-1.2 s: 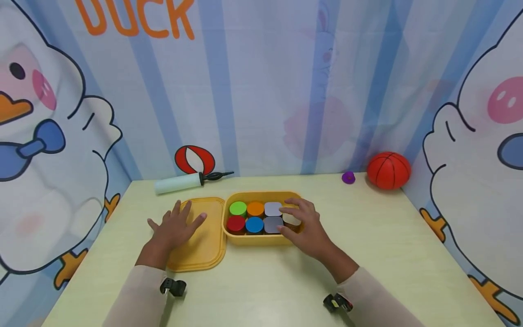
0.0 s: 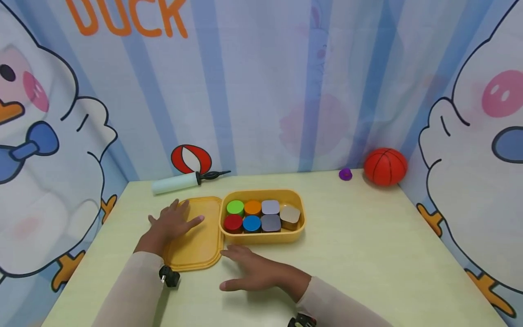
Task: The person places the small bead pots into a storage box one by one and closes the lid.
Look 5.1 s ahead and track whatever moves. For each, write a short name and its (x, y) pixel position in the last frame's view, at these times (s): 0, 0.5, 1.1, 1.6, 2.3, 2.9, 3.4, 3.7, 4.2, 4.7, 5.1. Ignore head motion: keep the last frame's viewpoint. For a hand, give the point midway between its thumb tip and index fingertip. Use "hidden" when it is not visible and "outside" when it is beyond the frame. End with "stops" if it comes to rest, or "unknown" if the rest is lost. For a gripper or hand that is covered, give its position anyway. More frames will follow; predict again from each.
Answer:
yellow storage box lid: (196, 233) (196, 233) (196, 233) (195, 234) (192, 233) (181, 230) (197, 216) (205, 214) (222, 197) (239, 177) (245, 180)
left hand: (200, 205) (199, 207) (198, 209) (192, 210) (185, 227) (173, 229) (184, 204) (194, 193) (204, 176) (208, 169) (215, 179)
right hand: (223, 259) (219, 260) (218, 263) (210, 260) (208, 251) (202, 236) (224, 219) (230, 215) (253, 196) (276, 180) (283, 181)

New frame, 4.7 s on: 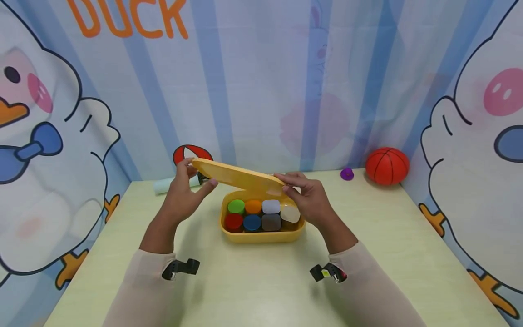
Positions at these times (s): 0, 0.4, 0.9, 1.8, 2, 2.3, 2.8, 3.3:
yellow storage box lid: (239, 177) (245, 179) (259, 180) (263, 196) (263, 201) (262, 206) (262, 209) (263, 211)
left hand: (209, 169) (216, 179) (226, 186) (231, 204) (232, 209) (232, 213) (232, 218) unknown
right hand: (276, 180) (284, 181) (291, 187) (295, 204) (294, 209) (294, 212) (294, 216) unknown

